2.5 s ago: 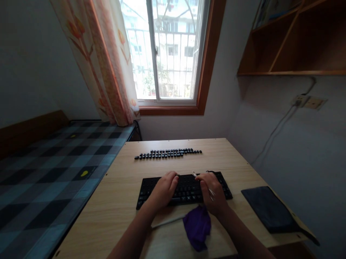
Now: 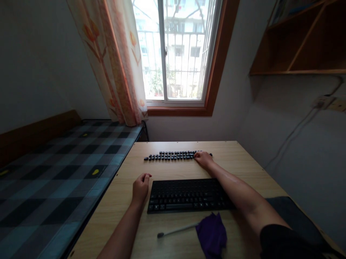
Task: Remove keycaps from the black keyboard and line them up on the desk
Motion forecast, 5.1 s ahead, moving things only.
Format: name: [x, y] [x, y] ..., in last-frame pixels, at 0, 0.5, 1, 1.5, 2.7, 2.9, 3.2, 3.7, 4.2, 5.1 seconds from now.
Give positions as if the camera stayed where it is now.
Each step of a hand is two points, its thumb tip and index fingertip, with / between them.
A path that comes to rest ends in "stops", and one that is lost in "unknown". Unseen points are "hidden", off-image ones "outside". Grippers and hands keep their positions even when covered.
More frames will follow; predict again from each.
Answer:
wire keycap puller: hidden [221, 155] [232, 183] [233, 183] [226, 181] [198, 195] [192, 199] [200, 191] hidden hidden
black keycap: hidden hidden hidden hidden [212, 183] [186, 194] [182, 195] [174, 190] [177, 193] [201, 160]
left hand: [149, 174]/[151, 177] [150, 174]/[152, 177] [158, 175]/[157, 176] [168, 188]/[169, 183] [174, 191]/[176, 186] [181, 198]/[183, 191] [180, 199]/[182, 195] [173, 193]/[175, 190] [178, 197]/[179, 193] [169, 189]/[171, 184]
right hand: [195, 158]/[194, 157] [228, 147]/[217, 155] [232, 176]/[229, 181] [230, 174]/[230, 184] [221, 177]/[221, 186] [198, 191]/[199, 201] [190, 199]/[191, 205] [197, 187]/[198, 196] [185, 198]/[178, 196] [202, 160]/[200, 160]

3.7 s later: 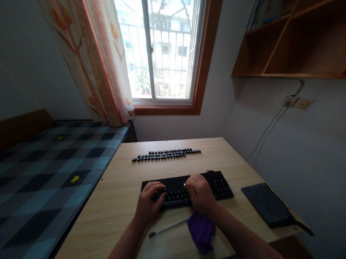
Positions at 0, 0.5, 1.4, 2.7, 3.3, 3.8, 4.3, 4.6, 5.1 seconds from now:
wire keycap puller: [190, 187] hidden hidden [226, 167] [223, 174] [220, 177] [226, 179] [224, 179] [187, 199]
black keycap: [164, 189] [167, 192] [190, 158] [187, 155] stops
black keycap: hidden hidden hidden hidden hidden hidden [216, 180] [213, 178] [174, 195]
left hand: [163, 193]/[165, 189] [168, 196]/[170, 192] [160, 190]/[161, 184] [159, 189]/[160, 185] [159, 189]/[161, 185] [160, 189]/[162, 185] [159, 189]/[161, 185] [160, 190]/[161, 185] [171, 199]/[174, 193]
right hand: [187, 184]/[188, 192] [175, 196]/[168, 195] [192, 158]/[190, 158] [226, 159]/[217, 163] [218, 167]/[219, 176] [215, 174]/[213, 178] [225, 171]/[224, 180] [222, 171]/[221, 180] [183, 196]/[181, 205]

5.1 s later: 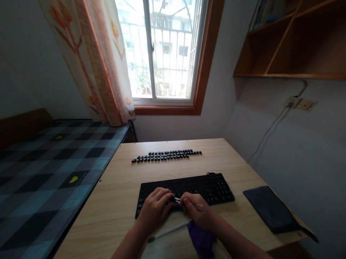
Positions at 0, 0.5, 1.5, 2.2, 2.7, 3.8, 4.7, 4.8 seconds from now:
wire keycap puller: [188, 203] [187, 201] [193, 191] hidden hidden hidden [225, 180] [227, 180]
black keycap: [174, 199] [173, 198] [165, 194] [172, 195] [193, 162] [191, 156] stops
left hand: [171, 203]/[174, 197] [170, 202]/[174, 198] [164, 200]/[166, 198] [170, 201]/[172, 195] [163, 194]/[164, 185] [161, 193]/[162, 185] [164, 194]/[166, 189] [164, 195]/[166, 189]
right hand: [184, 200]/[182, 209] [184, 197]/[183, 208] [191, 183]/[187, 191] [177, 197]/[172, 198] [195, 162]/[193, 161] [194, 154]/[191, 153] [223, 174]/[220, 180] [223, 173]/[221, 180]

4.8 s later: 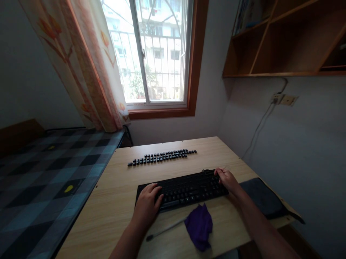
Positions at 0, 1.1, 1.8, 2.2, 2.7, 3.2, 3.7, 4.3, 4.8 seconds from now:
wire keycap puller: [220, 175] [220, 176] [187, 196] [179, 203] [180, 200] hidden hidden hidden hidden
black keycap: hidden hidden [176, 193] [164, 195] [164, 195] [165, 197] [190, 158] [189, 156] [188, 155]
left hand: [161, 194]/[162, 189] [162, 195]/[163, 189] [168, 199]/[169, 196] [166, 197]/[167, 202] [164, 198]/[166, 204] [168, 201]/[171, 206] [159, 193]/[160, 186] [159, 196]/[160, 188] [160, 196]/[160, 190]
right hand: [216, 169]/[215, 175] [218, 171]/[218, 179] [187, 193]/[185, 200] [176, 206]/[172, 207] [178, 199]/[169, 196] [171, 203]/[165, 203] [191, 160]/[190, 159] [190, 157]/[189, 157] [189, 156]/[188, 155]

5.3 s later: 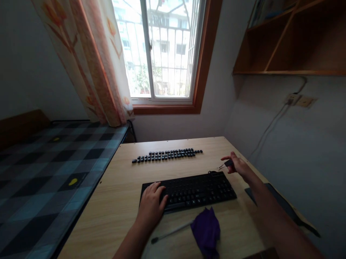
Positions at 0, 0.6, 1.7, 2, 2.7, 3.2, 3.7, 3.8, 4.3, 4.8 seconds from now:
wire keycap puller: [228, 163] [232, 178] [236, 181] [231, 180] [193, 195] hidden hidden hidden hidden hidden
black keycap: hidden hidden [226, 182] [220, 179] [171, 195] [176, 200] [183, 188] [193, 169] [199, 156] [197, 155]
left hand: [165, 195]/[166, 189] [166, 194]/[166, 188] [165, 194]/[166, 189] [167, 194]/[167, 188] [171, 198]/[172, 203] [177, 204]/[176, 208] [173, 201]/[175, 194] [169, 196]/[169, 187] [167, 197]/[168, 187] [166, 198]/[168, 188]
right hand: [229, 152]/[221, 160] [228, 172]/[227, 176] [234, 176]/[231, 178] [227, 176]/[224, 179] [193, 194]/[188, 200] [182, 205]/[175, 201] [187, 189]/[183, 186] [195, 172]/[192, 170] [200, 158]/[199, 157] [198, 156]/[197, 154]

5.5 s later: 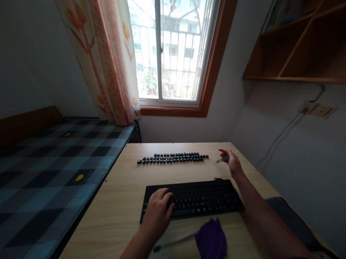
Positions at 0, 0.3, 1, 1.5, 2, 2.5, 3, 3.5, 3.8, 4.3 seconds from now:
wire keycap puller: [225, 158] [239, 175] [246, 191] [241, 193] [239, 191] [245, 197] [253, 198] [237, 209] [216, 223] [222, 215]
black keycap: hidden hidden hidden hidden hidden hidden [240, 189] [223, 199] [199, 203] [195, 196]
left hand: [171, 203]/[174, 196] [172, 202]/[174, 196] [175, 202]/[175, 195] [175, 202]/[176, 195] [175, 202]/[176, 195] [175, 202]/[176, 195] [175, 202]/[176, 195] [184, 206]/[185, 194] [196, 208]/[199, 204] [196, 198]/[196, 198]
right hand: [228, 150]/[219, 151] [239, 172]/[235, 169] [245, 184]/[243, 189] [236, 185]/[235, 191] [235, 186]/[235, 190] [242, 189]/[240, 192] [248, 192]/[246, 195] [228, 204]/[228, 209] [209, 220]/[209, 228] [217, 211]/[215, 217]

